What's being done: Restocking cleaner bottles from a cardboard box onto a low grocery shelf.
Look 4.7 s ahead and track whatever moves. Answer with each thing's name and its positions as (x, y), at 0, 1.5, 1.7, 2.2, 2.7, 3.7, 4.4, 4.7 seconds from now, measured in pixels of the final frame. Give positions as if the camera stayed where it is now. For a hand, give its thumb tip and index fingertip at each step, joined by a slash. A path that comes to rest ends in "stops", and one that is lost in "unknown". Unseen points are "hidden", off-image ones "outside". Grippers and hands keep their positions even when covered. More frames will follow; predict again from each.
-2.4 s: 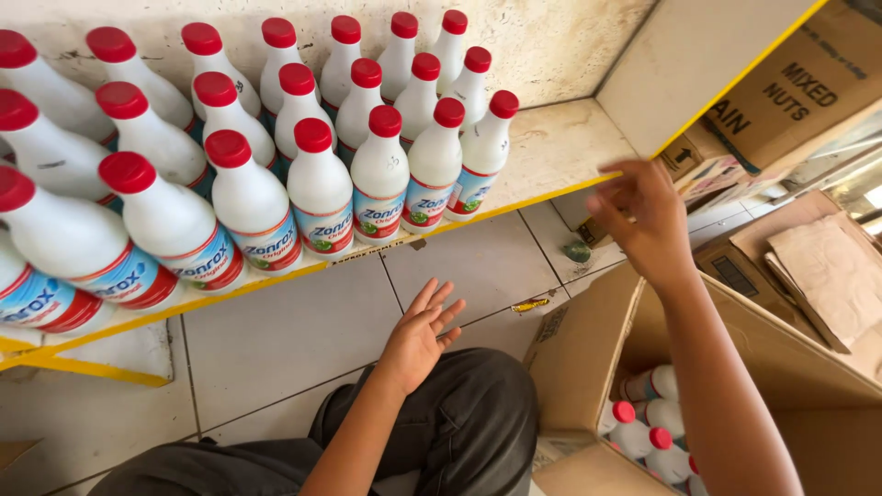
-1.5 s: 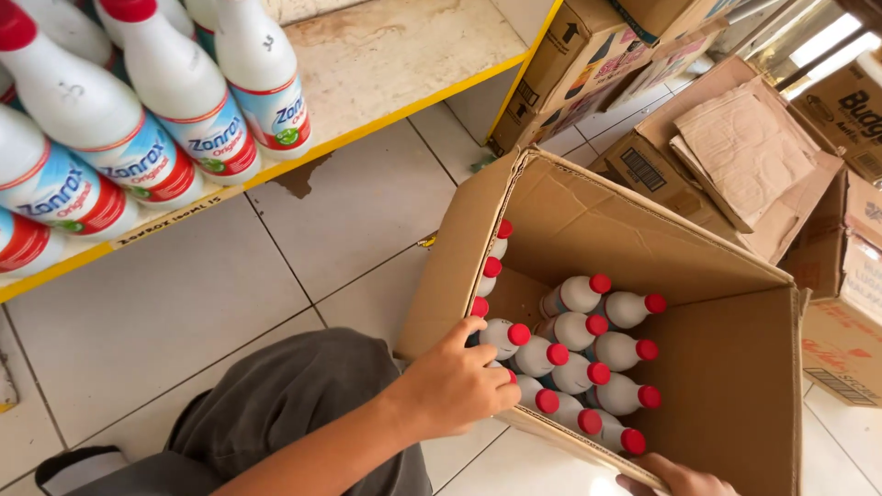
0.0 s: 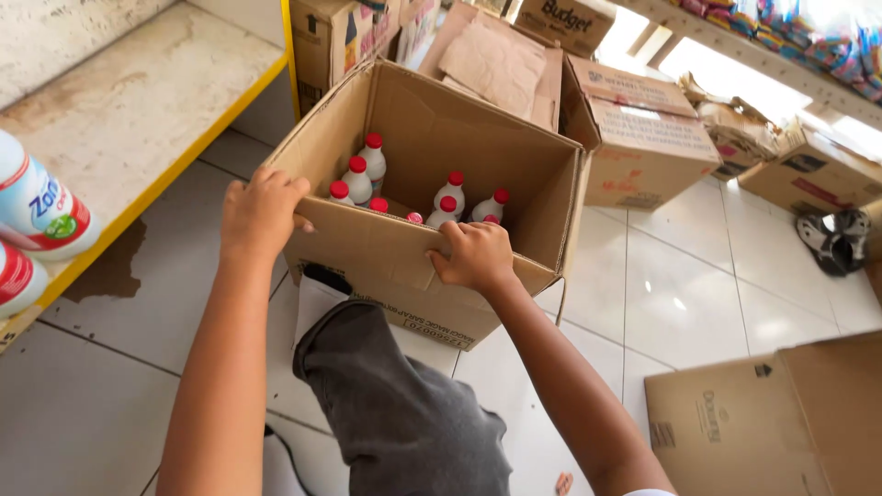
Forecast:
open cardboard box: (420, 207) (371, 100) (295, 24) outside outside stops
white red-capped Zonrox bottle: hidden hidden hidden (339, 141) outside outside outside outside
left hand: (313, 223)/(299, 196) (333, 204)/(339, 202) (329, 211)/(337, 204) (305, 200)/(304, 175) (178, 143)/(245, 152) (32, 149)/(5, 170) (63, 155)/(30, 168) (55, 157)/(23, 174)
right hand: (435, 255)/(454, 243) (519, 264)/(534, 255) (482, 210)/(490, 231) (362, 168)/(368, 147) outside outside (8, 173)/outside (34, 179)/(17, 155)

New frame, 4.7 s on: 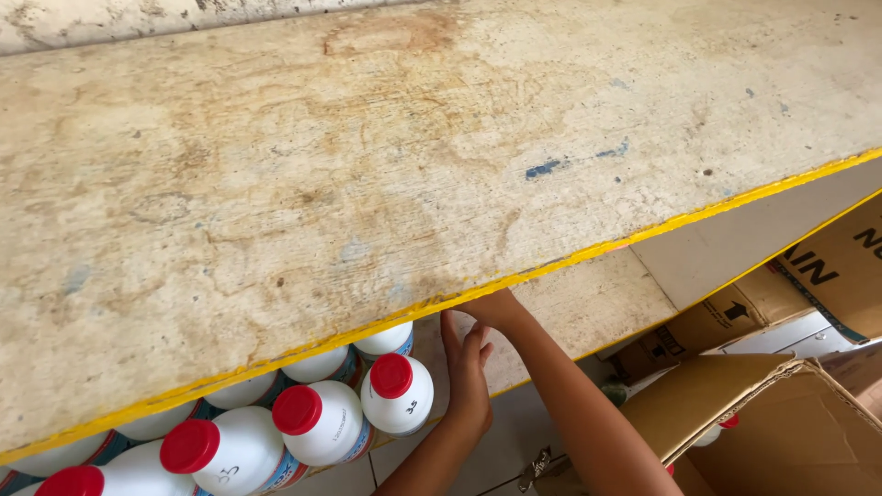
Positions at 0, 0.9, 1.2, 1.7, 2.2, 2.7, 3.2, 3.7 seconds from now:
white red-capped Zonrox bottle: (434, 301) (454, 271) (454, 271) (454, 271) (454, 271) hidden hidden hidden
white red-capped Zonrox bottle: hidden hidden hidden (740, 474) (634, 359) (425, 311) (438, 330) (440, 311)
left hand: (476, 325)/(445, 305) (493, 340)/(459, 313) outside/(682, 486) outside/(696, 494) (517, 384)/(550, 384) (470, 367)/(463, 329) (477, 371)/(465, 332) (476, 377)/(469, 339)
right hand: (444, 299)/(446, 273) (555, 328)/(557, 310) (716, 423)/(718, 433) (730, 486)/(763, 471) (650, 317)/(694, 304) (405, 281)/(434, 265) (444, 344)/(446, 306) (475, 345)/(487, 297)

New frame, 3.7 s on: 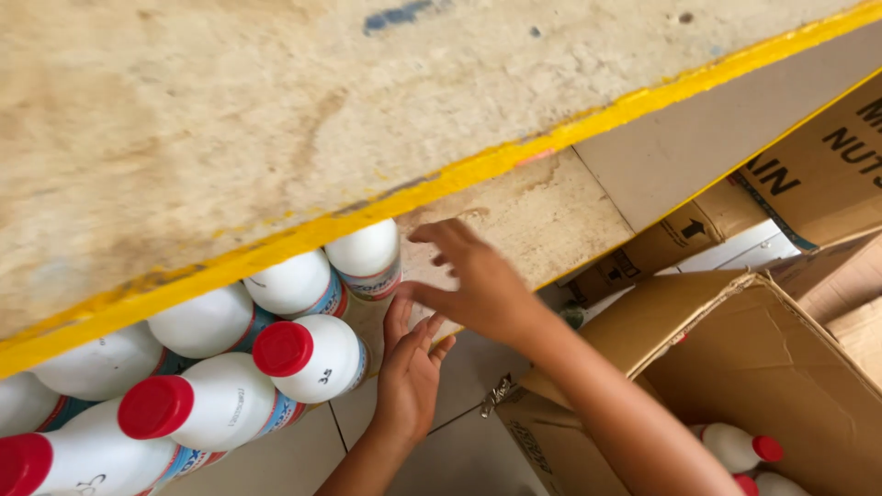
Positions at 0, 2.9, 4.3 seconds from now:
white red-capped Zonrox bottle: hidden (335, 308) (371, 314)
left hand: (415, 327)/(409, 285) outside (427, 380)/(429, 371)
right hand: (409, 293)/(424, 236) (352, 273)/(345, 256) (392, 360)/(406, 256)

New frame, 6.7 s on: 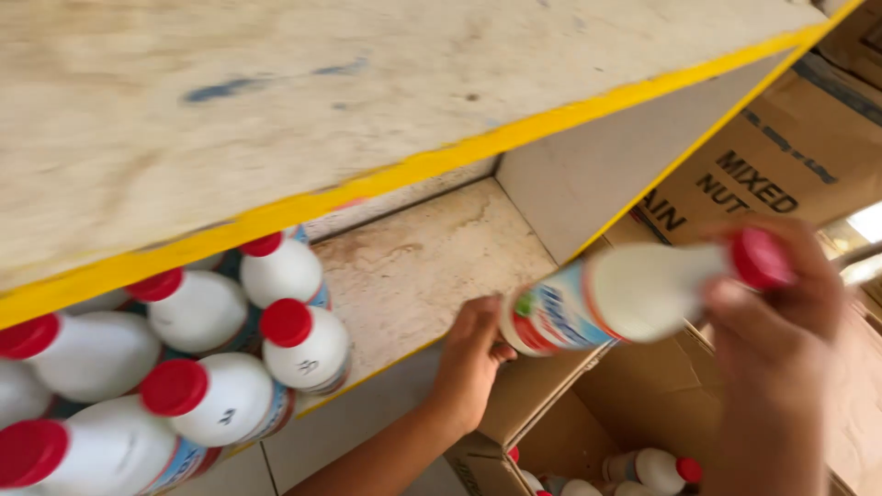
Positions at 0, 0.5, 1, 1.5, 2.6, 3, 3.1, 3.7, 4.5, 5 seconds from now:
white red-capped Zonrox bottle: (627, 293) (478, 251) (380, 223) (311, 204) stops
white red-capped Zonrox bottle: hidden hidden hidden (575, 482) (623, 381) (354, 268) (328, 245) (316, 239) (330, 251) (330, 251)
left hand: (485, 309)/(504, 307) (387, 242)/(363, 232) (387, 244)/(364, 232) (496, 313)/(504, 291) (482, 343)/(519, 343) (363, 305)/(388, 297) (358, 305)/(371, 296) (381, 294)/(370, 285) (536, 392)/(532, 372) outside
right hand: (700, 287)/(724, 236) (381, 192)/(371, 159) (409, 238)/(403, 199) outside/(576, 461) (696, 388)/(710, 335) (371, 230)/(380, 190) (338, 216)/(347, 174) (300, 257)/(315, 173) (595, 413)/(602, 407) (627, 461)/(618, 447)

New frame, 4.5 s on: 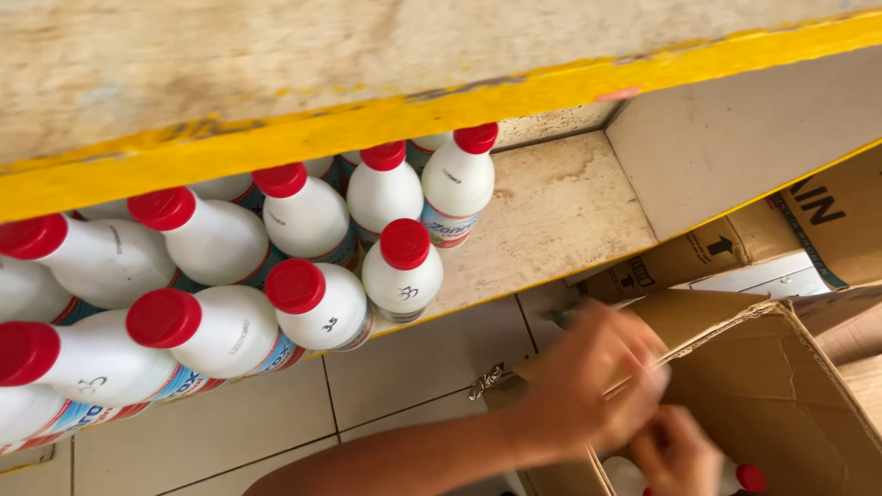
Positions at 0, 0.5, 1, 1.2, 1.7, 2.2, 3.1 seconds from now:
white red-capped Zonrox bottle: hidden hidden hidden (682, 363) (480, 270) (458, 275) (448, 272)
left hand: (638, 375)/(633, 355) outside (652, 491)/(652, 489) (638, 469)/(649, 444) (552, 364)/(538, 359) (528, 348)/(517, 345) (694, 457)/(674, 454)
right hand: (661, 411)/(670, 407) (660, 465)/(654, 449) unknown

